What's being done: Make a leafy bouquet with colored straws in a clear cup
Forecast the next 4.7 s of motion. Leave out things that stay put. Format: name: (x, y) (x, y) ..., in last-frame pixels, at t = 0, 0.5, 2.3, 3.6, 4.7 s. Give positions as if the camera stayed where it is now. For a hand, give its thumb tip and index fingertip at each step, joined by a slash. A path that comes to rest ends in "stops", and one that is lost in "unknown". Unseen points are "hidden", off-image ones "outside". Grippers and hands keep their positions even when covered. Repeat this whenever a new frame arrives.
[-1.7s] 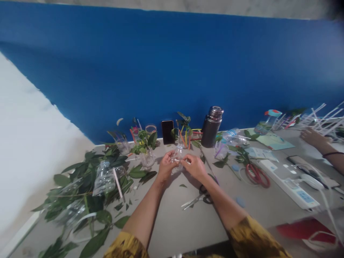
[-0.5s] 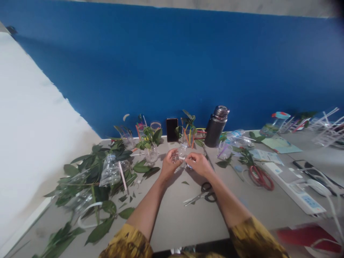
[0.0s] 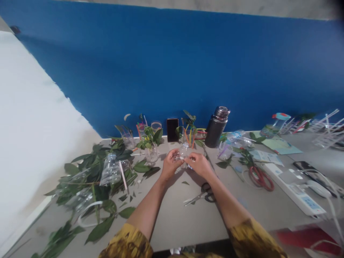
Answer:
left hand: (184, 160)/(179, 150) (181, 157)/(177, 151) (181, 155)/(176, 148) (175, 152)/(180, 154) (178, 155)/(180, 152)
right hand: (185, 159)/(188, 163) (185, 159)/(186, 161) (185, 157)/(184, 154) (187, 157)/(187, 159) (184, 158)/(185, 156)

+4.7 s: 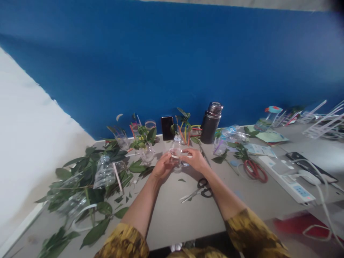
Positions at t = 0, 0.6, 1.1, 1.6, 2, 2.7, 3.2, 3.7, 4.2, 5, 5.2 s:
clear cut plastic bottle top: (176, 149) (175, 149) (174, 151) (173, 150) (171, 149) (172, 149) (176, 148) (171, 148) (171, 148) (162, 147) (165, 148)
thin white tape roll: (185, 163) (186, 164) (188, 171) (189, 166) (188, 164) (186, 165) (187, 165) (186, 163) (184, 164) hidden hidden
left hand: (172, 153)/(175, 150) (175, 155)/(174, 150) (180, 158)/(177, 151) (179, 156)/(175, 153) (177, 155)/(172, 152) (172, 156)/(177, 153) (173, 151)/(174, 149) (174, 154)/(174, 149) (173, 152)/(173, 149) (169, 150)/(162, 149) (170, 150)/(166, 149)
right hand: (180, 156)/(181, 153) (180, 156)/(180, 153) (179, 159)/(181, 156) (183, 159)/(184, 161) (182, 158)/(183, 160) (179, 159)/(179, 156) (179, 157)/(180, 154) (182, 158)/(181, 160) (179, 160)/(180, 161) (179, 161)/(179, 164) (182, 158)/(181, 160)

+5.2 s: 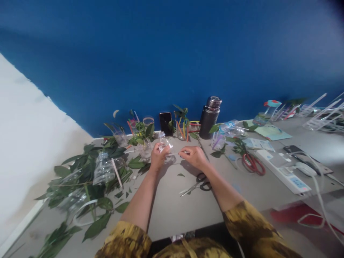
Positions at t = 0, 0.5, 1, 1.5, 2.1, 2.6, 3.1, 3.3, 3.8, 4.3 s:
clear cut plastic bottle top: (164, 144) (170, 148) (171, 147) (171, 147) (170, 147) (169, 147) (168, 149) stops
thin white tape roll: hidden hidden hidden hidden (184, 161) (183, 159) (186, 161) (187, 164) stops
left hand: (169, 146)/(165, 145) (170, 150)/(173, 145) stops
right hand: (180, 153)/(180, 155) (179, 155)/(179, 156) (179, 156)/(179, 156) (181, 155)/(179, 156) (178, 156)/(177, 154) (179, 155)/(179, 155) (179, 157)/(179, 156) (179, 158)/(180, 160) (178, 160)/(179, 162) (179, 161)/(180, 164)

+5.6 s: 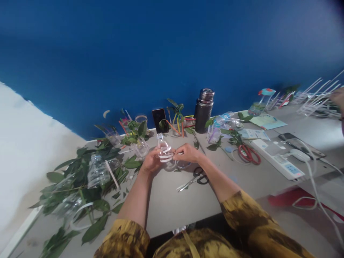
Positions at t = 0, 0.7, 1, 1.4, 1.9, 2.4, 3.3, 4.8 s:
thin white tape roll: (183, 162) (181, 154) (182, 158) (182, 156) (181, 158) (178, 161) (177, 159) (180, 154)
black-handled scissors: (193, 180) (193, 180) (193, 180) (193, 180) (191, 181) (194, 175) (177, 173) (204, 164)
left hand: (162, 150)/(166, 147) (169, 150)/(166, 141) (170, 152)/(167, 143) (170, 151)/(165, 139) (169, 150)/(166, 139) (166, 151)/(167, 139) (166, 146)/(162, 137) (163, 145)/(169, 140)
right hand: (173, 158)/(175, 160) (175, 149)/(177, 150) (175, 148)/(177, 151) (198, 162)/(197, 165) (201, 178)/(198, 180) (191, 184)/(191, 182) (169, 173)/(177, 182) (211, 173)/(211, 167)

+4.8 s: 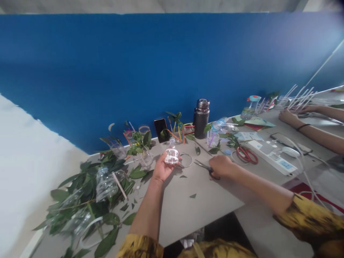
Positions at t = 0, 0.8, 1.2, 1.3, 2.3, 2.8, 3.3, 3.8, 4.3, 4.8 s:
clear cut plastic bottle top: (171, 153) (174, 150) (174, 150) (175, 150) (177, 149) (180, 149) (179, 148) (180, 149) (172, 147) (167, 147)
black-handled scissors: (207, 168) (208, 169) (216, 161) stops
left hand: (169, 152)/(173, 148) (179, 160)/(169, 145) (180, 157)/(168, 144) (181, 158)/(169, 144) (178, 153)/(172, 148) (178, 152)/(178, 149) (182, 154)/(179, 151) (181, 154)/(177, 149) (167, 150)/(173, 149) (163, 148)/(172, 149)
right hand: (215, 176)/(214, 170) (217, 172)/(216, 171) (203, 160)/(202, 160) (193, 158)/(193, 156) (179, 148)/(176, 144) (180, 147)/(178, 148) unknown

